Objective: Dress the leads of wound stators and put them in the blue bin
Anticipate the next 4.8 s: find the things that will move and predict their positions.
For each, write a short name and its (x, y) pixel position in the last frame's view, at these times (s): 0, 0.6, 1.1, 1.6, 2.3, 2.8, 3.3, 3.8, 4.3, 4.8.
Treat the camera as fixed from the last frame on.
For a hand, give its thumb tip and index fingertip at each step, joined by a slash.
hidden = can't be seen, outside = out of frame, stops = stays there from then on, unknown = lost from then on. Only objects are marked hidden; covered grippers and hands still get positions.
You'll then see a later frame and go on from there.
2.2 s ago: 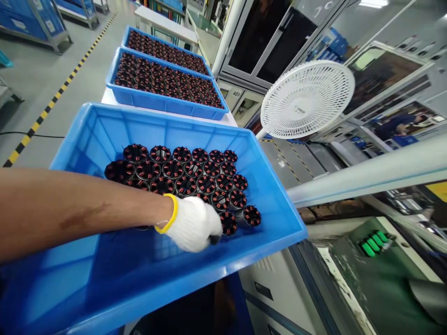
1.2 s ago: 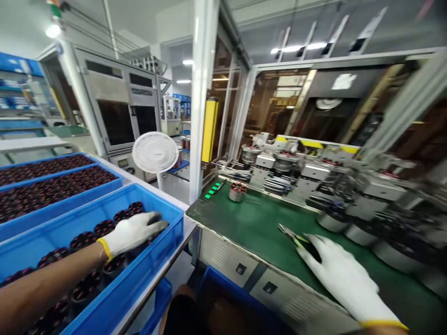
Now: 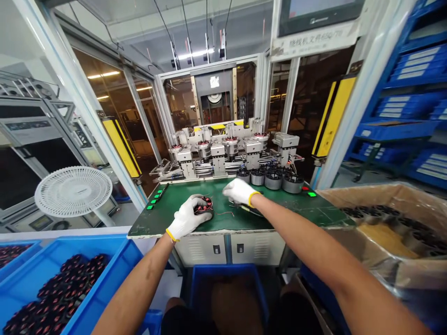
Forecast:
left hand: (209, 215)/(205, 208) (206, 210)/(200, 210) (213, 200)/(215, 202) (212, 202)/(214, 203) (211, 202)/(214, 201) (206, 221)/(205, 204) (206, 200)/(201, 188) (195, 204)/(203, 200) (198, 203)/(191, 198) (199, 203)/(193, 205)
right hand: (226, 193)/(224, 195) (231, 199)/(231, 201) (228, 200)/(226, 199) (218, 193)/(221, 195) (220, 207)/(224, 215) (228, 183)/(229, 188) (213, 197)/(213, 198) (226, 195)/(223, 189) (211, 203)/(205, 194) (225, 207)/(224, 205)

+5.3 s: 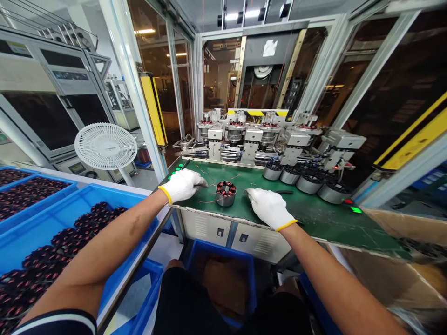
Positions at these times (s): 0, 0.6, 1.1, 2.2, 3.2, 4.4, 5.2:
left hand: (198, 186)/(205, 186) (177, 164)/(180, 158) (233, 206)/(239, 187) (237, 200)/(237, 191) (228, 221)/(238, 220) (238, 187)/(242, 183) (233, 201)/(241, 200)
right hand: (251, 196)/(249, 195) (235, 205)/(229, 189) (238, 217)/(230, 213) (215, 218)/(210, 223) (257, 203)/(251, 202) (240, 219)/(235, 215) (261, 200)/(253, 196)

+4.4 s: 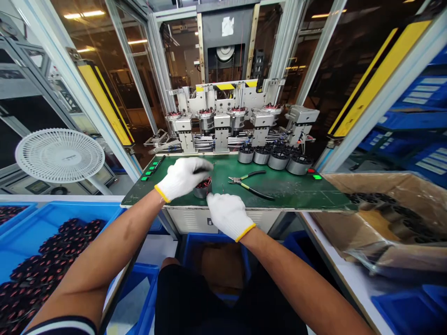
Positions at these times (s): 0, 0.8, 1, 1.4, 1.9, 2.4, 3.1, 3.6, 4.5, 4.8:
left hand: (209, 174)/(214, 169) (208, 189)/(215, 186) (212, 183)/(214, 183) (209, 187)/(215, 181) (210, 186)/(213, 184) (214, 193)/(212, 179) (213, 192)/(207, 169) (211, 190)/(207, 170) (209, 192)/(208, 171) (207, 194)/(207, 171)
right hand: (217, 204)/(214, 202) (233, 183)/(226, 180) (227, 198)/(226, 200) (237, 175)/(229, 178) (217, 196)/(220, 199) (217, 186)/(212, 182) (187, 240)/(177, 221) (214, 185)/(221, 188) (213, 176)/(209, 190) (214, 191)/(215, 183)

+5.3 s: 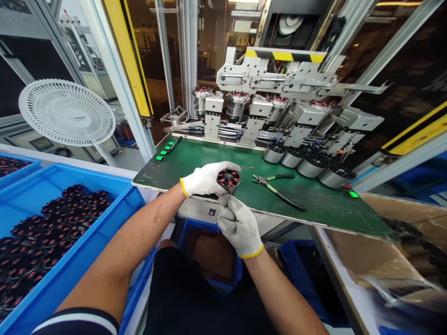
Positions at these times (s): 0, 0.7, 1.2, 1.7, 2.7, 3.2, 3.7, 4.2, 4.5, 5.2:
green-handled cutting pliers: (272, 186) (272, 186) (272, 186) (272, 186) (272, 186) (272, 186) (272, 186) (272, 186) (272, 186) (285, 186)
left hand: (225, 193)/(239, 171) (231, 192)/(239, 158) (222, 194)/(239, 175) (224, 196)/(237, 177) (233, 188)/(235, 179) (227, 196)/(232, 172) (236, 194)/(239, 176) stops
right hand: (229, 198)/(223, 203) (229, 248)/(227, 257) (288, 233)/(275, 233) (237, 192)/(233, 189) (221, 157)/(218, 156) (244, 211)/(239, 192) (231, 210)/(228, 207) (253, 173)/(244, 171) (251, 186)/(243, 175) (290, 189)/(288, 186)

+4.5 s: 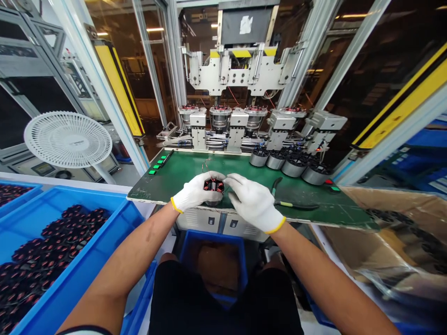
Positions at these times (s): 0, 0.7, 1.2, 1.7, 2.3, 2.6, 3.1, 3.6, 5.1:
green-handled cutting pliers: (283, 195) (271, 187) (272, 182) stops
left hand: (222, 197)/(225, 180) (222, 197)/(224, 181) (221, 198)/(223, 181) (210, 189)/(208, 166) (213, 216)/(213, 218) (208, 213)/(218, 212) (219, 181)/(227, 181) (217, 191)/(224, 187) (222, 198)/(219, 192)
right hand: (235, 190)/(227, 181) (274, 190)/(273, 188) (228, 200)/(220, 189) (228, 195)/(225, 191) (230, 193)/(224, 187) (229, 193)/(225, 187) (229, 208)/(227, 208) (221, 217)/(219, 213) (234, 202)/(232, 204)

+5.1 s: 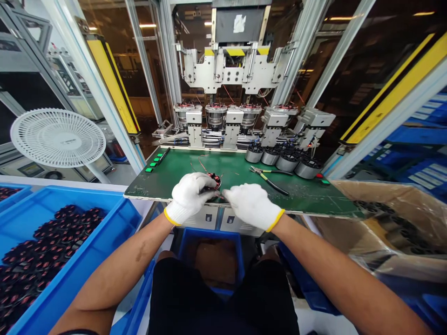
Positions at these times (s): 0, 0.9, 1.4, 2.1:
left hand: (219, 192)/(216, 186) (219, 194)/(217, 172) stops
right hand: (231, 196)/(229, 197) (220, 189)/(222, 173) (227, 182)/(222, 193) (219, 200)/(218, 195)

